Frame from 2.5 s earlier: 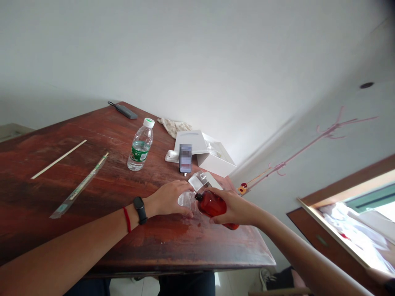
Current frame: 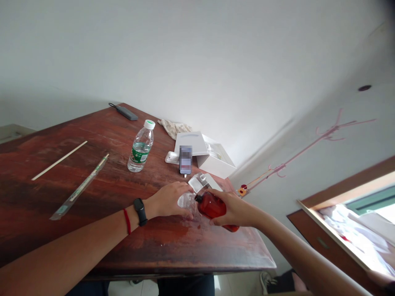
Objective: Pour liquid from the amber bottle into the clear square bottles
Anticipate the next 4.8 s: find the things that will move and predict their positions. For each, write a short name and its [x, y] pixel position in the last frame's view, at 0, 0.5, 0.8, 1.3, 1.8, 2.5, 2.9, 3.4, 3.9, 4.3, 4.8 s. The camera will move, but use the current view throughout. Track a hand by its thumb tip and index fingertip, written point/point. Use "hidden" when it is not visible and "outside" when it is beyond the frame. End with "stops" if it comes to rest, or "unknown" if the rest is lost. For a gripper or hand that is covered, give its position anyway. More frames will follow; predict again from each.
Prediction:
clear square bottle: [187, 203] [187, 203] [187, 203] [187, 203] [187, 203] [187, 203] [187, 203] [187, 202] [187, 202] [187, 201] [183, 194]
left hand: [193, 222]/[194, 195] [193, 222]/[194, 195] [194, 222]/[194, 195] [193, 221]/[194, 195] [194, 221]/[194, 195] [193, 221]/[195, 195] [193, 221]/[194, 195] [194, 220]/[195, 194] [195, 221]/[195, 195] [195, 221]/[194, 195] [191, 204]/[188, 177]
right hand: [216, 222]/[204, 197] [215, 222]/[204, 197] [215, 223]/[204, 197] [215, 223]/[204, 197] [215, 223]/[204, 197] [215, 223]/[203, 197] [215, 224]/[204, 195] [210, 224]/[203, 194] [209, 223]/[203, 192] [209, 224]/[203, 193] [207, 216]/[210, 189]

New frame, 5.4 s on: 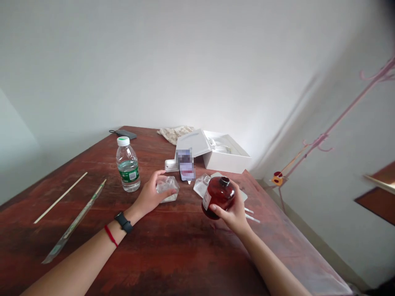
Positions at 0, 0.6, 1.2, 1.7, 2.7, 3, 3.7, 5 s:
amber bottle: [219, 197] [227, 192] [235, 187] [240, 185] [237, 184] [234, 186] [229, 190] [225, 192]
clear square bottle: [202, 186] [202, 186] [202, 186] [202, 186] [199, 198] [194, 203] stops
left hand: [175, 190]/[165, 172] [171, 187]/[163, 171] [171, 187]/[163, 168] [203, 198]/[205, 176] [203, 202]/[198, 178] [196, 210]/[191, 183] [194, 212]/[193, 187] [194, 213]/[195, 189]
right hand: [209, 203]/[222, 179] [217, 195]/[233, 178] [228, 186]/[241, 174] [233, 183]/[246, 173] [231, 183]/[243, 174] [225, 185]/[239, 174] [221, 188]/[233, 176] [217, 192]/[229, 178]

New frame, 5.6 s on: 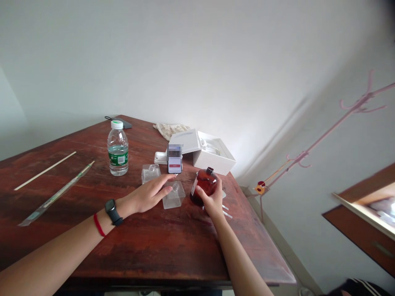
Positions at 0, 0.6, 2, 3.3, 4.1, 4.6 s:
left hand: [172, 188]/[178, 178] [167, 177]/[170, 179] [166, 183]/[157, 205] [176, 204]/[176, 185] [176, 204]/[176, 184] [176, 204]/[175, 182]
right hand: [196, 187]/[209, 174] [196, 187]/[209, 174] [194, 189]/[206, 174] [192, 188]/[205, 174] [188, 191]/[201, 175] [188, 191]/[202, 174]

